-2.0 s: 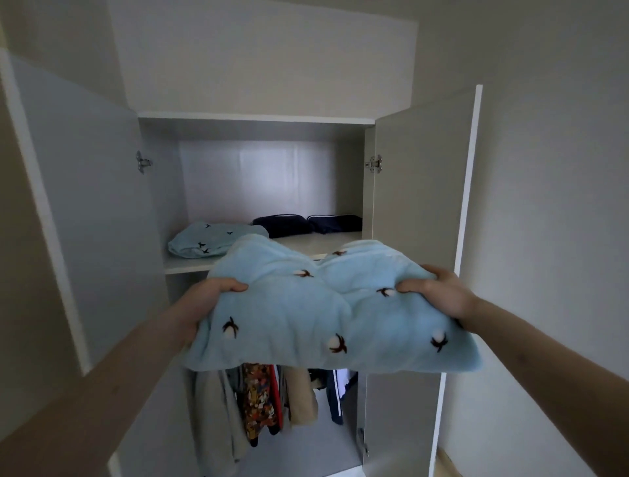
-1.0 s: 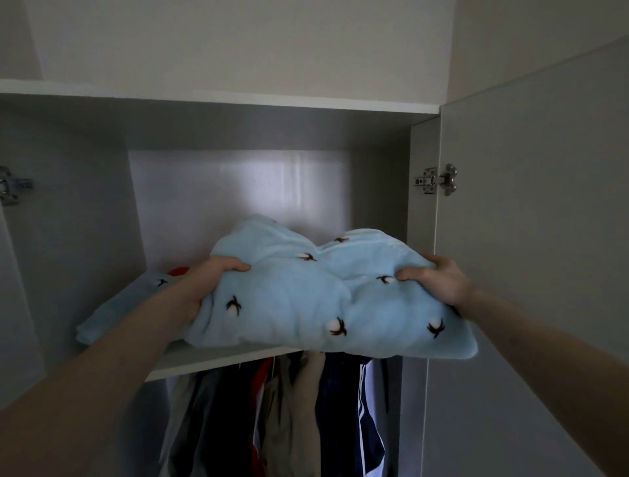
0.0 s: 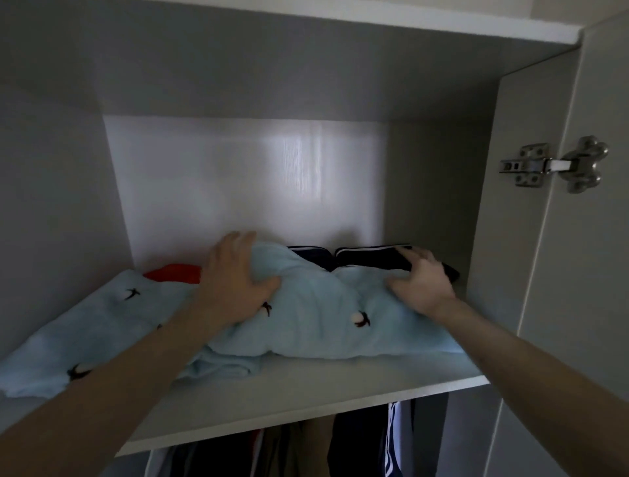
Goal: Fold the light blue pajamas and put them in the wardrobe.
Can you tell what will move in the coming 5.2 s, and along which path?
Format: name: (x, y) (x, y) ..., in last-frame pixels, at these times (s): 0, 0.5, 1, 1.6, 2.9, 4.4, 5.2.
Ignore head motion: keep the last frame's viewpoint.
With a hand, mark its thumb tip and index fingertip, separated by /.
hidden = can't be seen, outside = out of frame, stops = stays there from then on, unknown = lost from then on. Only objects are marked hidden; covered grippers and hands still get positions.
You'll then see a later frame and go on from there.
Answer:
light blue patterned pajamas: (334, 307) (348, 300) (334, 302) (335, 308) (377, 355) stops
white wardrobe door with black knob: hidden hidden hidden hidden outside (122, 386) (124, 355)
white wardrobe door with black knob: (585, 285) (585, 285) (585, 285) (585, 285) (585, 285) (602, 373) (463, 325)
left hand: (281, 275)/(253, 234) (342, 325)/(323, 277) (302, 327)/(281, 284) (291, 353)/(270, 302) unknown
right hand: (387, 278)/(397, 248) (376, 287)/(380, 278) (378, 290)/(393, 275) (386, 336)/(424, 309) unknown

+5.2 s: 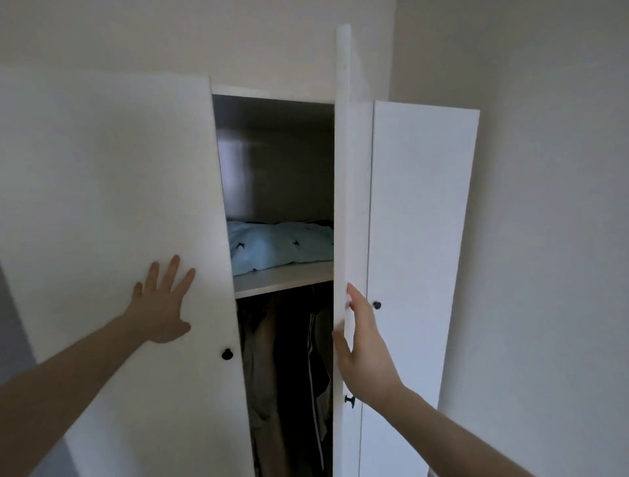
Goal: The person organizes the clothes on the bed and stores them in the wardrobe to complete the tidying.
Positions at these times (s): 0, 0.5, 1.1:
white wardrobe door with black knob: (352, 261) (317, 260) (316, 260)
left hand: (193, 324)/(189, 267) (177, 322)/(184, 271) (178, 319)/(185, 268)
right hand: (338, 323)/(349, 286) (257, 322)/(266, 275) (252, 311)/(251, 270)

